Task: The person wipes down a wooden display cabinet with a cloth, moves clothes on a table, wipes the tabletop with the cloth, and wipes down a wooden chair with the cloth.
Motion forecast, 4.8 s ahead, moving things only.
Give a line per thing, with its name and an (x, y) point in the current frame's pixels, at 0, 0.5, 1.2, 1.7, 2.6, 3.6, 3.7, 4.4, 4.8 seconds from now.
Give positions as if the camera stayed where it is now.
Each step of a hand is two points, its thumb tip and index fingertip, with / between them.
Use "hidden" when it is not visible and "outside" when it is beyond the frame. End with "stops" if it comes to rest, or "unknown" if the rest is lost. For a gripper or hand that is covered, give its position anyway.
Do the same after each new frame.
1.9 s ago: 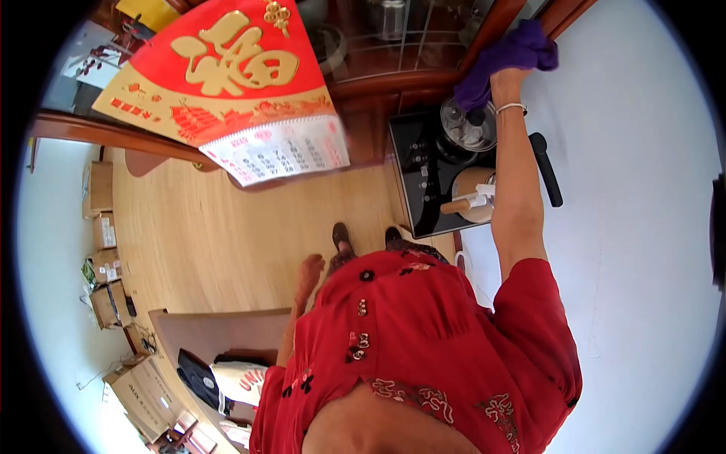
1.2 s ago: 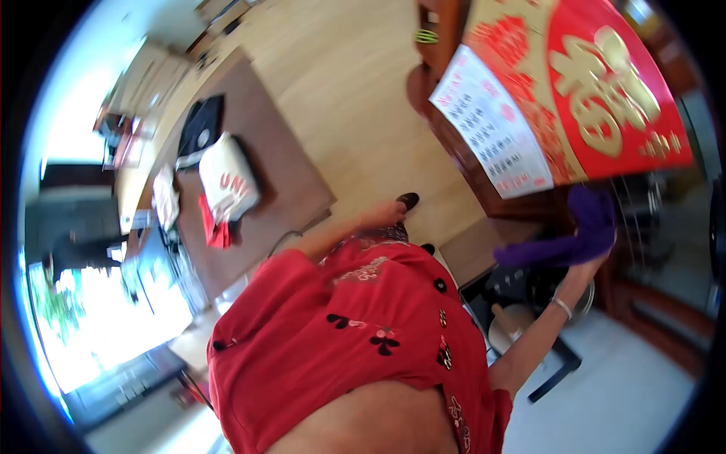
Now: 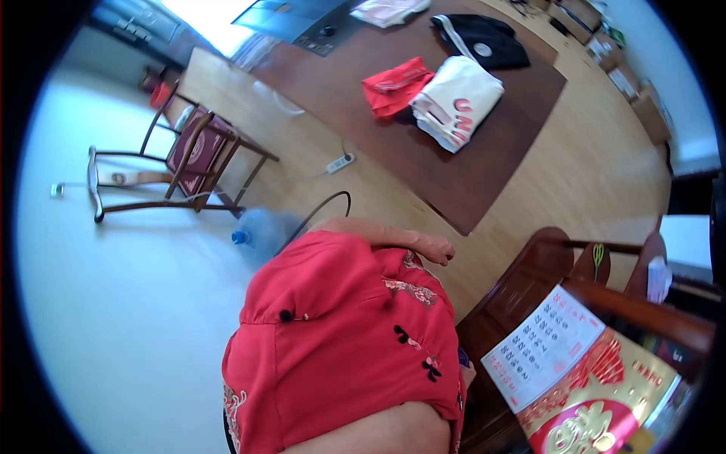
purple cleaning cloth: (464, 358) (500, 283) (505, 269) (496, 274) (492, 287) (490, 298) (490, 301) (490, 294) (494, 296)
folded red garment: (396, 87) (396, 87) (396, 87) (396, 87) (401, 87) (408, 78) (406, 77) (405, 71) (419, 79)
left hand: (444, 265)/(446, 260) (459, 249)/(461, 241) (509, 258)/(516, 262) (497, 203)/(497, 204) (396, 71)/(386, 65) (425, 99)/(423, 96) (415, 87)/(415, 81) (404, 87)/(414, 79) (419, 84)/(418, 71)
right hand: (457, 362)/(464, 355) (515, 286)/(509, 275) (500, 287)/(510, 284) (519, 286)/(515, 277) (504, 295)/(502, 289) (502, 306)/(501, 300) (501, 310)/(499, 304) (503, 304)/(502, 297) (504, 304)/(508, 299)

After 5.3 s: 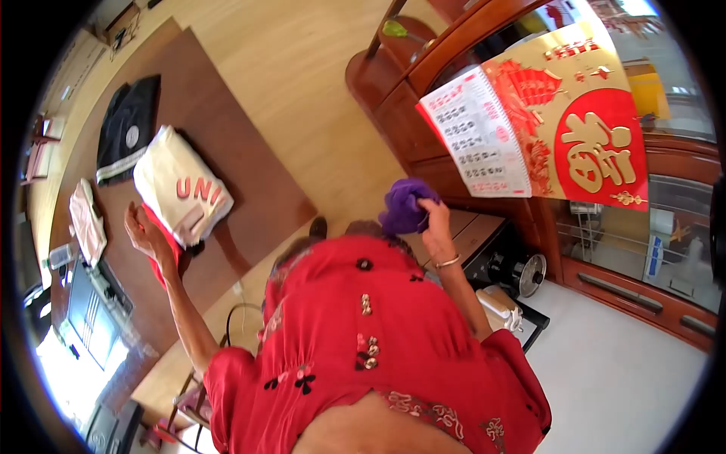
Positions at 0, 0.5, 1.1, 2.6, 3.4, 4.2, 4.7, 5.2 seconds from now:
purple cleaning cloth: (407, 205) (362, 166) (293, 133) (376, 90) (474, 63) (462, 68) (467, 60) (543, 18)
red and gold calendar: (539, 127) (539, 127) (540, 137) (562, 155) (564, 164) (564, 158) stops
left hand: (143, 209)/(135, 206) (360, 157)/(370, 141) (296, 149)/(306, 125) (381, 90)/(374, 72) (478, 55)/(459, 50) (466, 54)/(448, 57) (477, 49)/(456, 48) (573, 30)/(561, 1)
right hand: (419, 201)/(416, 191) (381, 183)/(376, 168) (467, 86)/(465, 85) (462, 150)/(462, 147) (464, 140)/(461, 133) (464, 141)/(458, 130) (465, 139)/(457, 128) (465, 135)/(462, 129)

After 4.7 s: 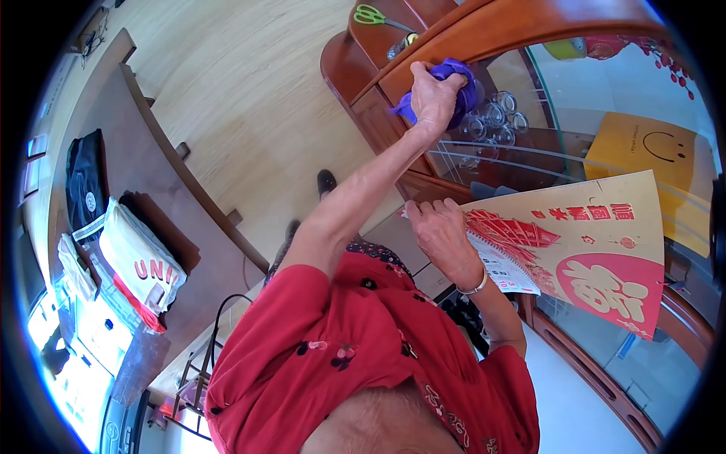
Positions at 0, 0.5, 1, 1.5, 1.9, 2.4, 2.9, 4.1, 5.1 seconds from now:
purple cleaning cloth: (449, 93) (603, 79) (523, 51) hidden (542, 98) hidden (587, 152) (324, 185) hidden
red and gold calendar: (556, 244) (563, 247) (566, 240) (565, 238) (564, 247) (565, 251) (567, 256) (572, 225) (565, 225)
left hand: (466, 76)/(435, 70) (649, 119)/(655, 64) (541, 56)/(535, 17) unknown
right hand: (422, 223)/(414, 207) (422, 222)/(418, 214) (425, 223)/(421, 216) (414, 227)/(412, 221) (402, 234)/(405, 230) (397, 247)/(402, 243) (392, 267)/(390, 245) (402, 189)/(408, 185) unknown

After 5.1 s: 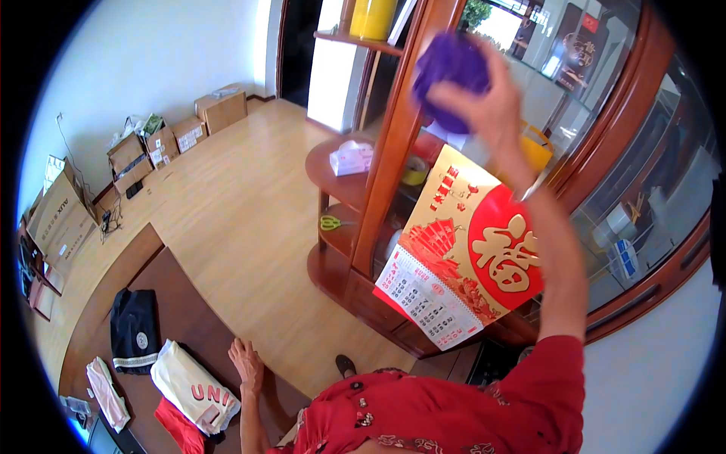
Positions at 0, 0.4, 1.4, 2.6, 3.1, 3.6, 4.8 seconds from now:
purple cleaning cloth: (453, 79) (489, 44) (610, 32) (662, 125) (623, 42) outside (391, 127)
right hand: (432, 95)/(461, 45) (468, 10)/outside (612, 10)/(625, 14) (665, 106)/(676, 117) unknown

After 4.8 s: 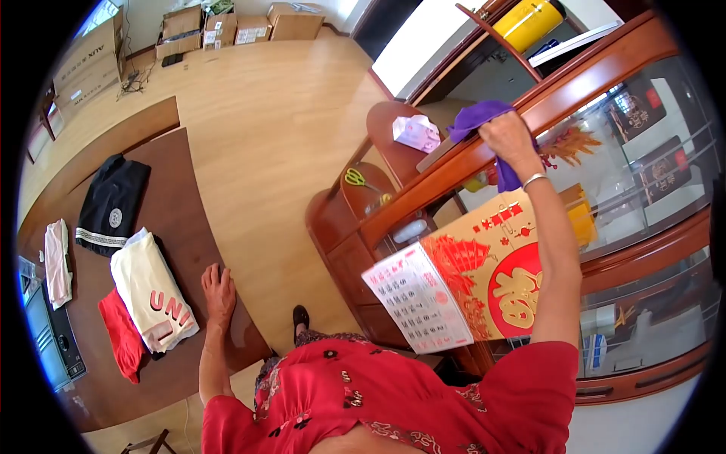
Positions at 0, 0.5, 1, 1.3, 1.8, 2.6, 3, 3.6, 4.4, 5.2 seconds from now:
purple cleaning cloth: (488, 127) (424, 180) (382, 182) (380, 243) (304, 262) (198, 378) (201, 373) (151, 405) (95, 342) hidden
left hand: (227, 281)/(225, 269) (233, 284)/(227, 274) (232, 285)/(226, 277) (233, 285)/(227, 277) (264, 328)/(250, 315) (201, 374)/(181, 371) (215, 370)/(204, 359) (161, 396)/(147, 391) (103, 336)/(92, 331) unknown
right hand: (482, 127)/(487, 131) (423, 174)/(426, 177) (371, 210)/(371, 198) (354, 231)/(352, 219) (294, 254)/(287, 256) (270, 356)/(257, 349) (280, 354)/(273, 345) (297, 346)/(293, 336) (231, 305)/(242, 286) (237, 303)/(254, 290)

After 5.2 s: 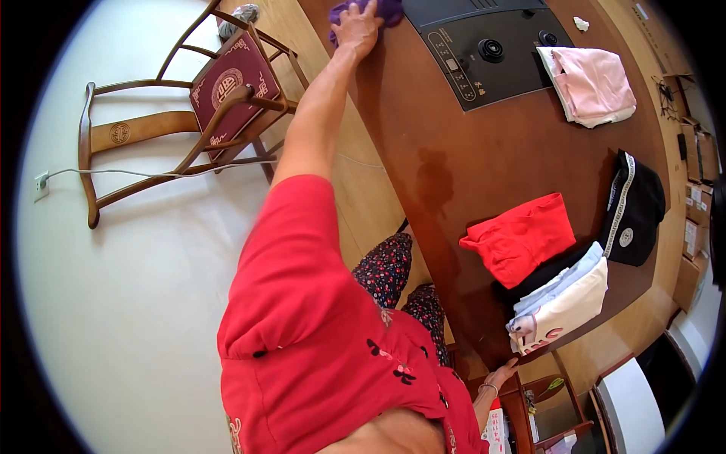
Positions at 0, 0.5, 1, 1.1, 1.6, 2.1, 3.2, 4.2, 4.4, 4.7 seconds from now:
purple cleaning cloth: (366, 15) (364, 28) (365, 25) (364, 24) (396, 37) (412, 153) (441, 294) (384, 137) (379, 125) (369, 103)
left hand: (379, 21)/(371, 4) (387, 40)/(369, 3) (387, 40)/(366, 3) (384, 39)/(366, 4) (408, 52)/(407, 26) (423, 172)/(426, 144) (452, 303)/(439, 277) (403, 142)/(388, 110) (397, 126)/(385, 95) (385, 107)/(377, 78)
right hand: (516, 357)/(518, 361) (518, 357)/(519, 361) (519, 358)/(521, 361) (517, 358)/(519, 361) (516, 358)/(518, 361) (519, 360)/(521, 363) (513, 356)/(511, 351) (460, 351)/(457, 353) (446, 315)/(442, 318) (419, 298)/(420, 299)

